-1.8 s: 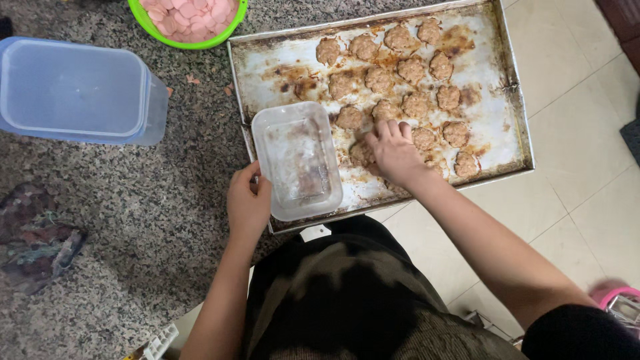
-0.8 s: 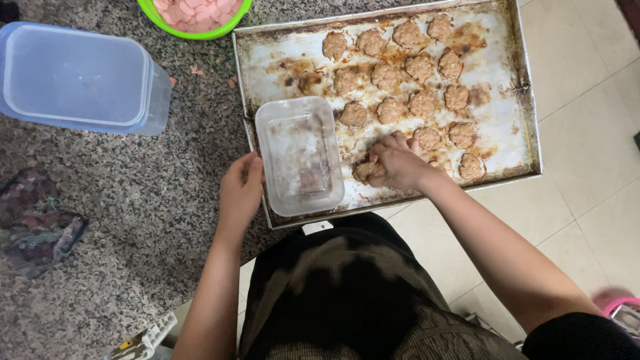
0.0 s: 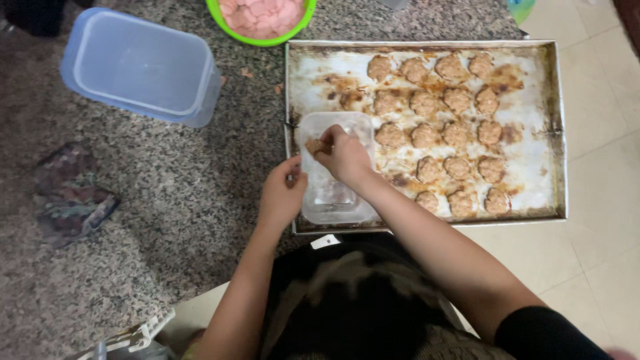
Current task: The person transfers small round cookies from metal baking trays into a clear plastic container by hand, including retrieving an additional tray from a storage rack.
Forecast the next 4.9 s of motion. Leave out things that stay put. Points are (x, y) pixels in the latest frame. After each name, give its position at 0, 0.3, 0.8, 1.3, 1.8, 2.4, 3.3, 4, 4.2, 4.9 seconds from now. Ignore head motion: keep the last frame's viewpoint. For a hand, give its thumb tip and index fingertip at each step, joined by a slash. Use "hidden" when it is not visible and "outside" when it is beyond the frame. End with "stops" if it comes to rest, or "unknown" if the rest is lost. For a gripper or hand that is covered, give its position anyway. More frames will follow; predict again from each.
round brown cookie: (317, 147) (315, 137) (314, 134) (320, 132) stops
round brown cookie: (390, 136) (390, 136) (390, 136) (390, 136) (392, 114) (383, 107) (338, 146) (344, 132) (351, 127) (351, 127)
left hand: (305, 176)/(300, 158) (303, 178)/(299, 157) (302, 175)/(299, 156) (303, 174)/(299, 157) (307, 174)/(298, 159) (308, 172)/(298, 160) (308, 171)/(300, 156) (306, 173)/(299, 157) (306, 173)/(299, 157) (310, 168)/(293, 144)
right hand: (317, 154)/(326, 139) (320, 143)/(322, 125) (313, 149)/(328, 127) (390, 138)/(402, 120) (393, 132)/(406, 101) (388, 128)/(395, 90) (348, 146)/(345, 121) (340, 169)/(343, 148) (338, 173)/(342, 146) (435, 186)/(447, 177)

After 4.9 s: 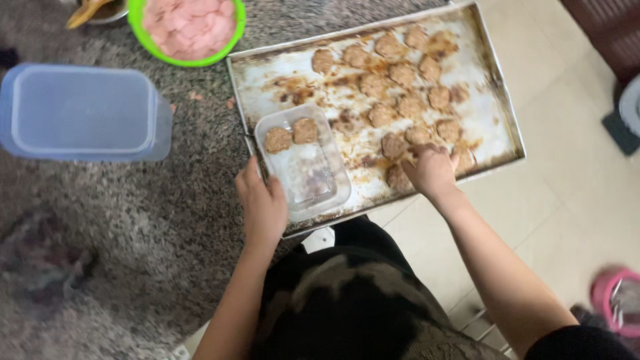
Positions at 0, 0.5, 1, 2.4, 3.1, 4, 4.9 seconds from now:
round brown cookie: (398, 176) (407, 171) (404, 139) (293, 162) stops
round brown cookie: (393, 145) (393, 145) (393, 145) (295, 163) hidden hidden hidden
round brown cookie: (381, 114) (381, 114) (381, 114) (381, 114) (381, 114) (384, 113) (377, 82)
left hand: (273, 178)/(251, 159) (275, 200)/(264, 173) (286, 213)/(270, 188) (287, 187)/(270, 165) (283, 185)/(267, 161) (287, 184)/(271, 163) (289, 187)/(273, 166)
right hand: (401, 163)/(410, 151) (392, 181)/(419, 157) (385, 160)/(409, 126) (292, 157)/(302, 154) (287, 160)/(309, 159) (386, 104)/(392, 93) (377, 82)/(386, 78)

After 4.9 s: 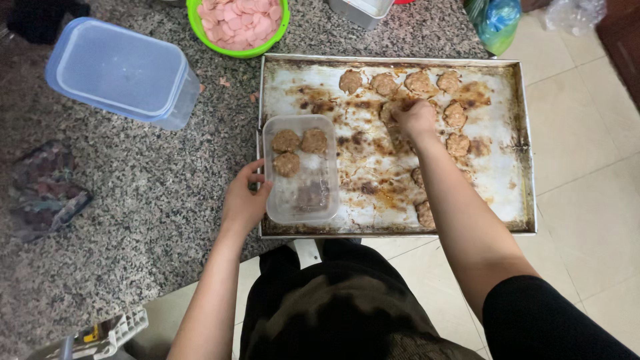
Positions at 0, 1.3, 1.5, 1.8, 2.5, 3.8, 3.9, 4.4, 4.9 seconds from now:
round brown cookie: (394, 113) (307, 168) (310, 171) (310, 162) (312, 157) stops
round brown cookie: (427, 214) (427, 214) (427, 214) (427, 214) (428, 201) (421, 176) (418, 178) (295, 181) (288, 184)
round brown cookie: (419, 177) (419, 177) (419, 177) (419, 177) (419, 177) (422, 178) (418, 181) (292, 184) hidden
left hand: (269, 186)/(262, 163) (266, 182)/(258, 158) (266, 182)/(258, 158) (265, 183)/(256, 158) (271, 174)/(251, 147) (278, 183)/(263, 157) (267, 183)/(250, 159) (263, 190)/(256, 176) (252, 196)/(244, 182)
right hand: (392, 112)/(402, 110) (310, 178)/(317, 158) (311, 204)/(308, 199) (304, 191)/(302, 179) (421, 202)/(439, 190) (414, 184)/(427, 176) (412, 186)/(426, 179) (295, 197)/(297, 184) (288, 203)/(304, 184)

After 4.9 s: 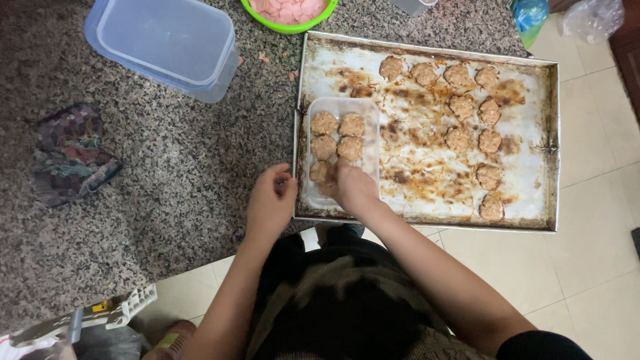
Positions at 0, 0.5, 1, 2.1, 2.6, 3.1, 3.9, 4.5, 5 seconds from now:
round brown cookie: (491, 207) (491, 207) (491, 202) (481, 172) (392, 158) (346, 166) (347, 167) (350, 169) (348, 178)
round brown cookie: (489, 176) (489, 176) (489, 176) (484, 174) (397, 161) hidden hidden hidden hidden
left hand: (295, 181)/(285, 167) (311, 175)/(300, 154) (392, 172)/(392, 147) (369, 176)/(361, 153) (314, 174)/(304, 154) (307, 179)/(296, 158) (312, 179)/(301, 156) (317, 176)/(312, 150) (318, 153)/(306, 123)
right hand: (324, 191)/(340, 173) (388, 161)/(399, 155) (482, 206)/(502, 200) (471, 179)/(496, 173) (392, 172)/(402, 150) (360, 168)/(356, 147) (347, 178)/(356, 157) (350, 179)/(359, 157) (449, 156)/(463, 154)

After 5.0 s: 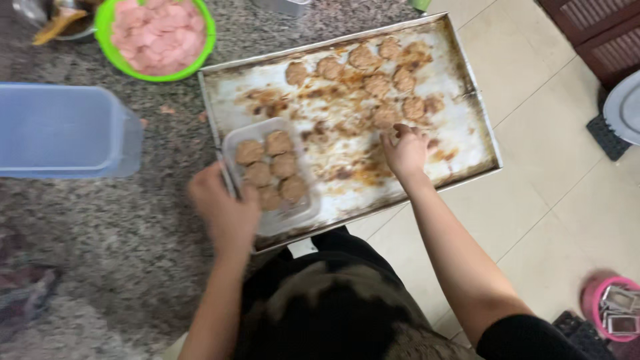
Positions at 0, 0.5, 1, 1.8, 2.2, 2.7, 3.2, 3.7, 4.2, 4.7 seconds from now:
clear plastic container: (271, 176) (277, 171) (300, 163) (283, 179) (277, 180) (275, 177) (274, 178) (273, 173) stops
round brown cookie: (386, 117) (389, 115) (422, 106) (373, 106) (249, 154) stops
round brown cookie: (413, 108) (413, 108) (422, 107) (375, 108) hidden hidden hidden hidden hidden hidden
round brown cookie: (296, 73) (296, 73) (296, 73) (296, 73) (296, 73) (296, 73) (296, 73) (296, 73) (300, 73) (325, 69)
left hand: (246, 186)/(220, 164) (261, 184)/(243, 170) (313, 160)/(296, 138) (254, 192)/(237, 184) (250, 198)/(239, 186) (250, 196)/(240, 185) (250, 197)/(237, 185) (254, 191)/(228, 174) (264, 181)/(237, 162) (268, 182)/(241, 162)
right hand: (381, 133)/(395, 126) (381, 120)/(391, 115) (418, 112)/(426, 110) (373, 107)/(384, 98) (251, 151)/(257, 154) (261, 159)/(264, 149) (253, 161)/(264, 149) (320, 96)/(321, 84) (302, 88)/(304, 67) (322, 81)/(328, 56)

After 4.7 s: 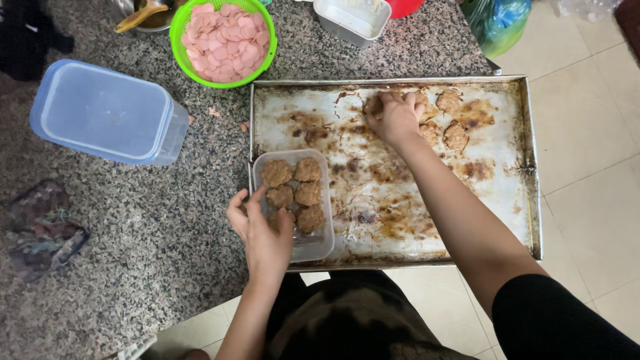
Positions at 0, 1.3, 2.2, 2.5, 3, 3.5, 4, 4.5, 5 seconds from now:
round brown cookie: (375, 106) (318, 165) (305, 166) stops
round brown cookie: (376, 108) (320, 168) hidden hidden hidden hidden hidden hidden hidden
round brown cookie: (428, 132) (428, 132) (428, 132) (428, 132) (421, 136) (421, 135) (455, 129) (454, 131) (348, 168)
round brown cookie: (455, 136) (455, 136) (455, 136) (455, 136) (455, 135) (455, 134) (455, 132) (454, 134) (348, 171)
left hand: (283, 213)/(262, 189) (262, 216)/(245, 189) (268, 215)/(248, 188) (291, 213)/(274, 187) (319, 214)/(301, 185) (336, 212)/(321, 183) (350, 210)/(335, 179) (353, 214)/(338, 185) (249, 211)/(227, 193)
right hand: (368, 118)/(381, 94) (322, 171)/(314, 171) (325, 189)/(324, 172) (417, 145)/(421, 132) (414, 146)/(435, 127) (411, 147)/(426, 129) (454, 136)/(461, 130) (440, 139)/(465, 127) (354, 174)/(364, 155)

